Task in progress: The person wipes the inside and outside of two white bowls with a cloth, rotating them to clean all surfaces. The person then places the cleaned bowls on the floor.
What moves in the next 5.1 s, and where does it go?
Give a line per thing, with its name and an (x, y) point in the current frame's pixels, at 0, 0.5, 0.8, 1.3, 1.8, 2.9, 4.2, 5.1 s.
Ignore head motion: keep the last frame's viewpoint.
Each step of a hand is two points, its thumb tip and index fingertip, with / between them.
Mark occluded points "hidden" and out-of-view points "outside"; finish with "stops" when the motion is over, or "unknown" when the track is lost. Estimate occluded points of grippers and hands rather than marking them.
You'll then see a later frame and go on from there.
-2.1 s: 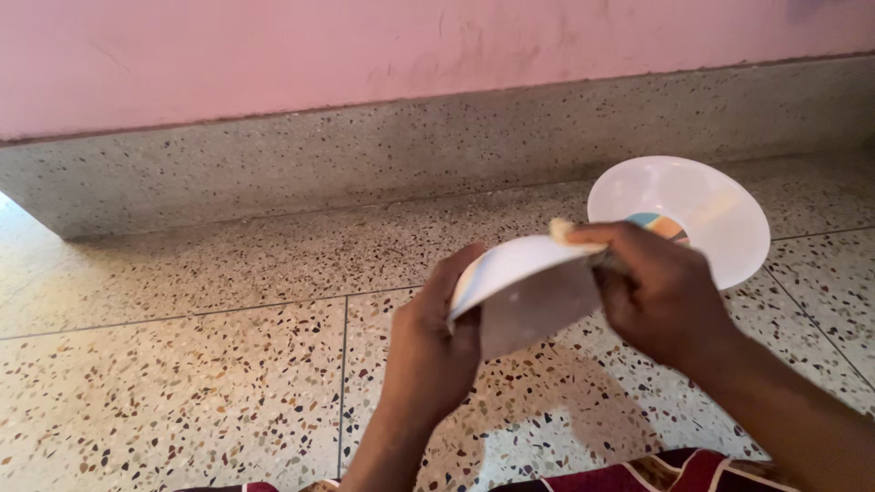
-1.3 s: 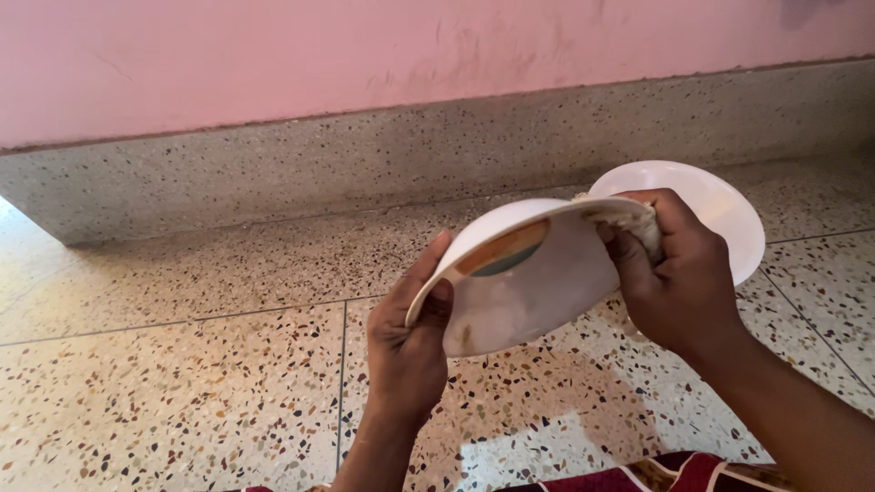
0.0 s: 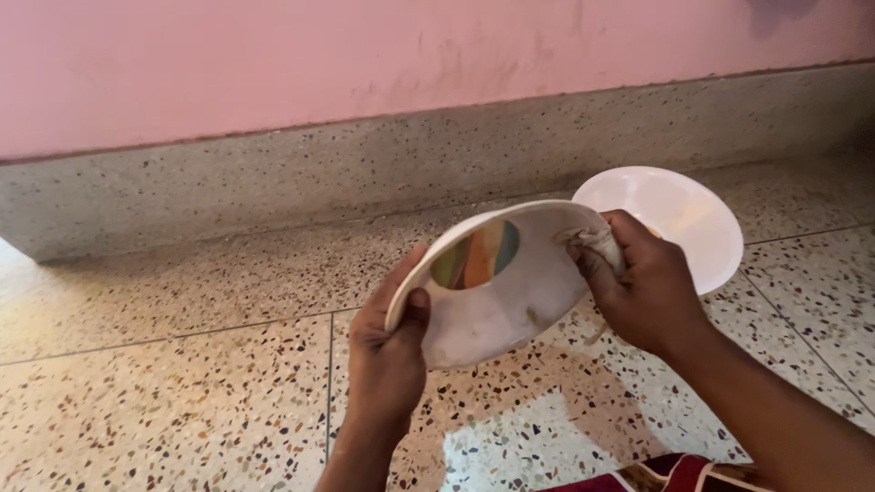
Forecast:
white bowl with striped center: (498, 283) (457, 242) (466, 256) (500, 281) (480, 247) (503, 271) (527, 279) (517, 266)
small beige cloth: (596, 245) (575, 251) (583, 248) (615, 241) (613, 229) (585, 264) (485, 356) (496, 309)
left hand: (420, 293)/(427, 255) (389, 283)/(400, 262) (396, 285)/(405, 272) (421, 286)/(430, 257) (403, 287)/(425, 269) (440, 283)/(455, 268) (446, 292)/(473, 289) (442, 284)/(457, 267)
right hand: (576, 252)/(582, 237) (558, 261)/(560, 251) (572, 259)/(570, 242) (593, 249)/(596, 220) (596, 241)/(599, 214) (574, 294)/(574, 253) (509, 376)/(471, 327) (511, 358)/(490, 319)

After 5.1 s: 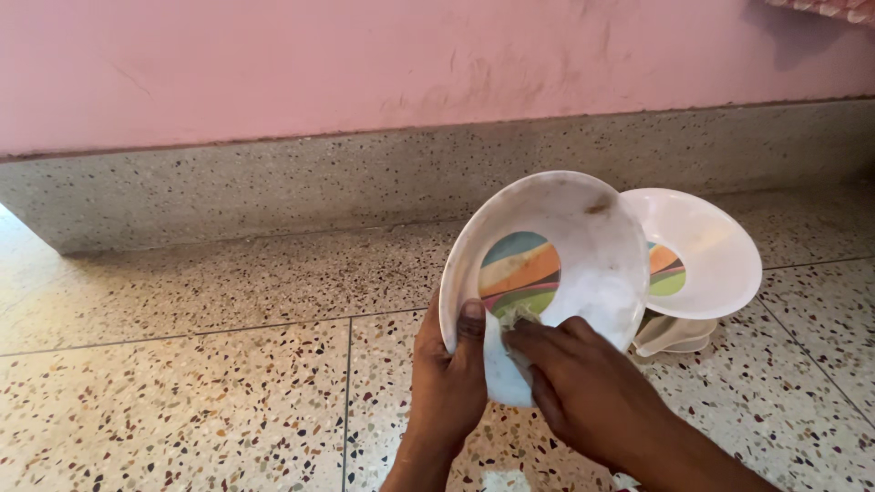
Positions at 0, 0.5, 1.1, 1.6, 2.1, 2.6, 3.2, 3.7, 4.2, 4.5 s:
white bowl with striped center: (544, 284) (562, 304) (548, 300) (534, 280) (518, 268) (528, 272) (521, 268) (475, 259) (521, 283) (527, 269)
small beige cloth: (520, 325) (572, 332) (569, 328) (481, 298) (547, 259) (552, 269) (517, 310) (566, 249) (543, 271) (515, 298)
left hand: (472, 299)/(483, 283) (490, 306)/(502, 288) (476, 307)/(487, 289) (461, 305)/(470, 300) (462, 306)/(453, 284) (467, 304)/(459, 280) (464, 303)/(459, 280) (426, 298)/(417, 275) (458, 312)/(457, 296) (463, 314)/(462, 291)
right hand: (534, 374)/(513, 335) (586, 349)/(577, 264) (586, 342)/(572, 313) (514, 355)/(474, 311) (567, 328)/(536, 270) (579, 316)/(542, 278) (542, 364)/(506, 325) (588, 300)/(559, 268) (574, 307)/(541, 271) (541, 342)/(511, 303)

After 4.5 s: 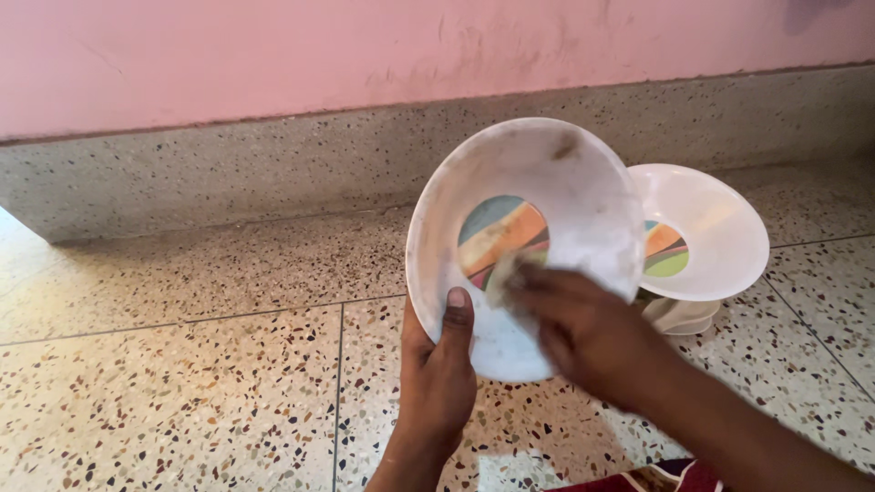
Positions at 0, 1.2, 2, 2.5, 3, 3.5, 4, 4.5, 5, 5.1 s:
white bowl with striped center: (524, 246) (502, 260) (538, 171) (529, 153) (532, 188) (547, 198) (552, 197) (557, 218) (552, 221) (546, 220)
small beige cloth: (511, 277) (546, 236) (640, 140) (610, 153) (574, 186) (570, 214) (512, 248) (512, 286) (512, 269) (512, 270)
left hand: (457, 293)/(457, 270) (422, 280)/(446, 276) (454, 230)/(451, 200) (458, 191)/(466, 170) (453, 213)/(471, 204) (464, 222)/(482, 206) (475, 229)/(486, 207) (478, 239)/(488, 222) (473, 238)/(491, 220) (468, 243)/(479, 230)
right hand: (538, 322)/(507, 283) (583, 304)/(544, 249) (641, 233)/(645, 145) (611, 214)/(619, 121) (607, 222)/(571, 186) (581, 268)/(575, 237) (532, 320)/(510, 275) (529, 329)/(517, 259) (546, 332)/(513, 287) (548, 320)/(517, 288)

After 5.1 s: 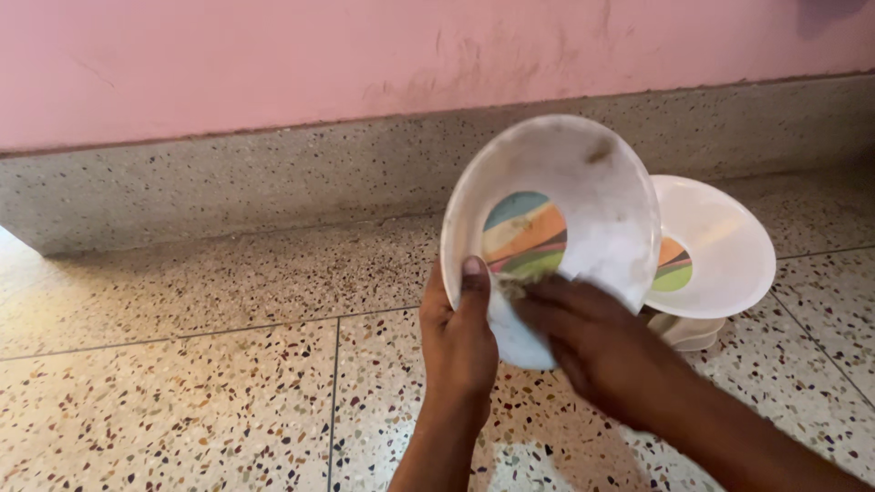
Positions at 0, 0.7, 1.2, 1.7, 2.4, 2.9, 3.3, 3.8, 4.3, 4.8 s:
white bowl with striped center: (550, 239) (586, 252) (550, 240) (561, 241) (577, 252) (593, 240) (575, 227) (546, 216) (519, 211) (504, 207)
small beige cloth: (515, 287) (540, 270) (559, 258) (586, 208) (562, 227) (544, 241) (558, 247) (579, 246) (581, 240) (574, 245)
left hand: (470, 263)/(481, 247) (527, 265)/(521, 237) (479, 258)/(494, 250) (487, 255)/(500, 250) (516, 282)/(503, 240) (511, 282)/(509, 231) (507, 276)/(488, 216) (494, 270)/(466, 228) (471, 270)/(450, 237) (451, 263)/(436, 233)
right hand: (552, 339)/(520, 305) (533, 341)/(509, 281) (587, 310)/(562, 271) (620, 271)/(581, 210) (540, 348)/(513, 295) (553, 312)/(520, 262) (567, 310)/(550, 265) (599, 286)/(574, 238) (590, 293)/(576, 251) (581, 295)/(568, 252)

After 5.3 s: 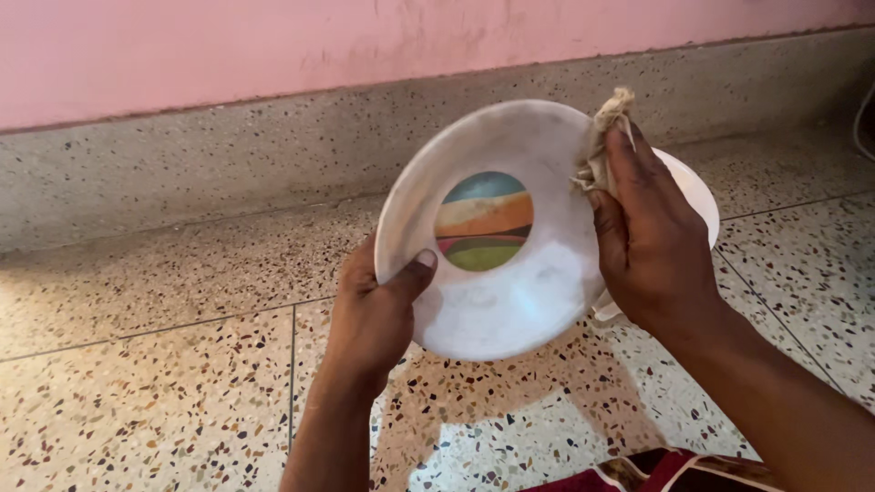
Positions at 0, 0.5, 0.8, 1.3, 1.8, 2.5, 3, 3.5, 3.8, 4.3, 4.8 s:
white bowl with striped center: (496, 230) (466, 272) (488, 238) (468, 273) (506, 245) (510, 265) (493, 270) (504, 253) (509, 277) (500, 225) (520, 267)
small beige cloth: (603, 144) (454, 231) (557, 202) (475, 259) (582, 190) (597, 214) (520, 222) (622, 222) (550, 226) (628, 227) (610, 206)
left hand: (427, 256)/(433, 233) (432, 265)/(463, 255) (410, 268)/(450, 209) (431, 296)/(465, 233) (437, 255)/(446, 223) (449, 275)/(442, 245) (442, 282)/(453, 231) (431, 253)/(448, 245) (465, 277)/(458, 238) (416, 247)/(434, 247) (452, 265)/(460, 219)
right hand: (598, 200)/(615, 128) (492, 277)/(470, 245) (561, 240)/(560, 196) (504, 286)/(480, 255) (581, 212)/(581, 180) (581, 230)/(583, 210) (542, 244)/(527, 216) (583, 223)/(588, 212) (569, 250)/(558, 217) (586, 221)/(586, 209) (599, 224)/(595, 206)

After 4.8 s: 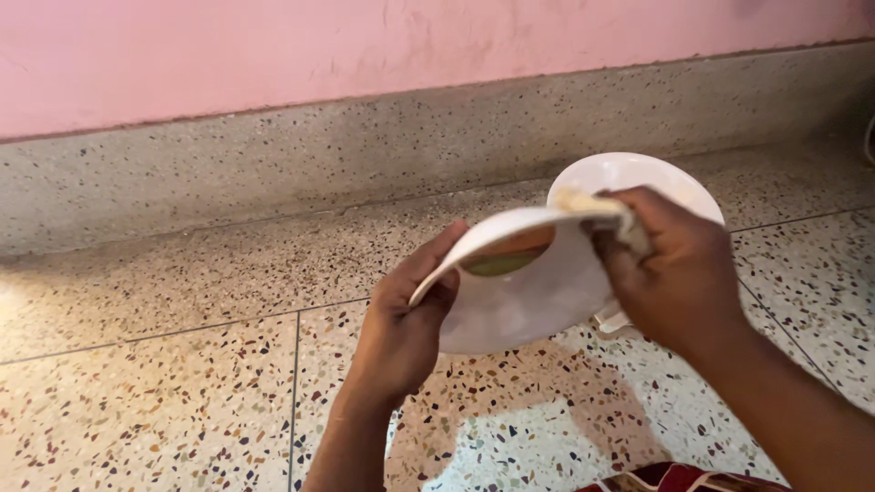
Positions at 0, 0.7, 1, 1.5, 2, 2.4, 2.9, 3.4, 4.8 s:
white bowl with striped center: (520, 276) (527, 247) (526, 286) (540, 216) (522, 277) (457, 241) (515, 280) (540, 268) (513, 248)
small beige cloth: (608, 216) (662, 217) (631, 237) (679, 211) (616, 224) (609, 240) (537, 256) (489, 249) (488, 286)
left hand: (453, 275)/(461, 229) (441, 269)/(462, 262) (463, 285)/(462, 262) (439, 256)/(462, 250) (454, 266)/(461, 235) (410, 274)/(403, 239) (450, 289)/(450, 269) (464, 280)/(476, 257) (436, 263)/(446, 248)
right hand: (597, 234)/(593, 217) (614, 223)/(615, 203) (594, 246)/(596, 223) (629, 208)/(636, 186) (598, 239)/(591, 220) (582, 242)/(597, 229) (550, 283)/(534, 256) (496, 322)/(472, 283) (500, 341)/(476, 314)

